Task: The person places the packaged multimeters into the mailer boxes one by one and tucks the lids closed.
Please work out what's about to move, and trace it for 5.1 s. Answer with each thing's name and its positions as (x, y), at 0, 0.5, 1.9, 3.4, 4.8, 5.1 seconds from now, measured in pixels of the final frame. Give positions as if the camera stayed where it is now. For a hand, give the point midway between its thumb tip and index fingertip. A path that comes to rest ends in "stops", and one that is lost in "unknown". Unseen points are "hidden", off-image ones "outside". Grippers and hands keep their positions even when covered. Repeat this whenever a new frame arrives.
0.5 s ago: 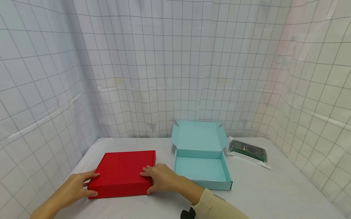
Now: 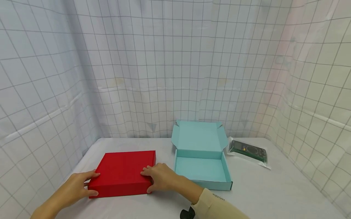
red mailer box: (123, 173) (123, 172) (130, 158) (130, 155) stops
left hand: (94, 183) (95, 183) (103, 166) (109, 154) (138, 148) (145, 148)
right hand: (138, 182) (138, 182) (141, 167) (150, 155) (178, 145) (185, 144)

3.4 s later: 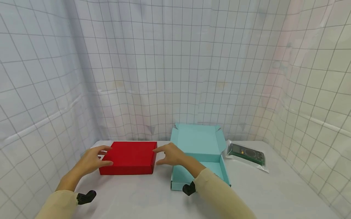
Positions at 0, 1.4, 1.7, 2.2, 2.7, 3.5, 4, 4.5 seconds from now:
left hand: (108, 156) (137, 151) (144, 151) (152, 151) (160, 154) (170, 158) (170, 160) (169, 166)
right hand: (149, 158) (177, 148) (184, 147) (199, 145) (208, 144) (223, 144) (234, 145) (238, 150)

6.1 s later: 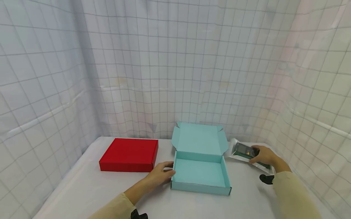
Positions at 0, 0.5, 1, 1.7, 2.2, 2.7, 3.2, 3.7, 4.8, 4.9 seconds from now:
multimeter in plastic bag: (251, 155) (256, 149) (260, 146) (251, 141) (239, 142) (226, 147) (217, 155) (209, 162) (199, 165) (199, 166)
right hand: (244, 154) (250, 148) (253, 146) (243, 141) (232, 142) (219, 146) (210, 154) (202, 159) (190, 164) (190, 164)

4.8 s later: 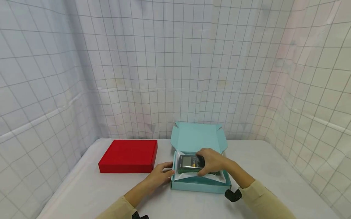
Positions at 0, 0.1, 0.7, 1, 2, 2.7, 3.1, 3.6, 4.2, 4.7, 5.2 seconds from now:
multimeter in plastic bag: (199, 165) (199, 166) (199, 168) (199, 168) (201, 171) stops
left hand: (169, 167) (169, 167) (170, 167) (170, 167) (170, 168) (170, 168) (169, 167) (168, 162) (165, 146) (163, 137) (165, 136)
right hand: (190, 164) (190, 164) (190, 167) (191, 167) (194, 170) (194, 168) (194, 166) (198, 157) (204, 146) (214, 136) (218, 137)

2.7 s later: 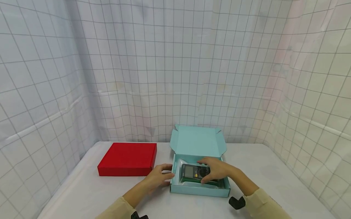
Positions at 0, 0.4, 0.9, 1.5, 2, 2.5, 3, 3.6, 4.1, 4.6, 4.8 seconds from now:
left hand: (169, 170) (168, 170) (167, 164) (164, 148) (163, 139) (164, 138) (167, 139) (169, 138) stops
right hand: (193, 171) (193, 168) (197, 159) (203, 149) (213, 139) stops

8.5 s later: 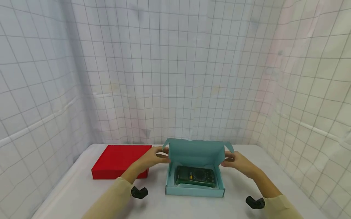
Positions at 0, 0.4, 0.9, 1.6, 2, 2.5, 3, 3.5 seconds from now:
left hand: (165, 156) (163, 154) (163, 157) (163, 159) (163, 161) (163, 163) (162, 165) (163, 166)
right hand: (213, 159) (214, 159) (216, 164) (215, 165) (215, 168) (215, 167) (215, 170) (215, 171)

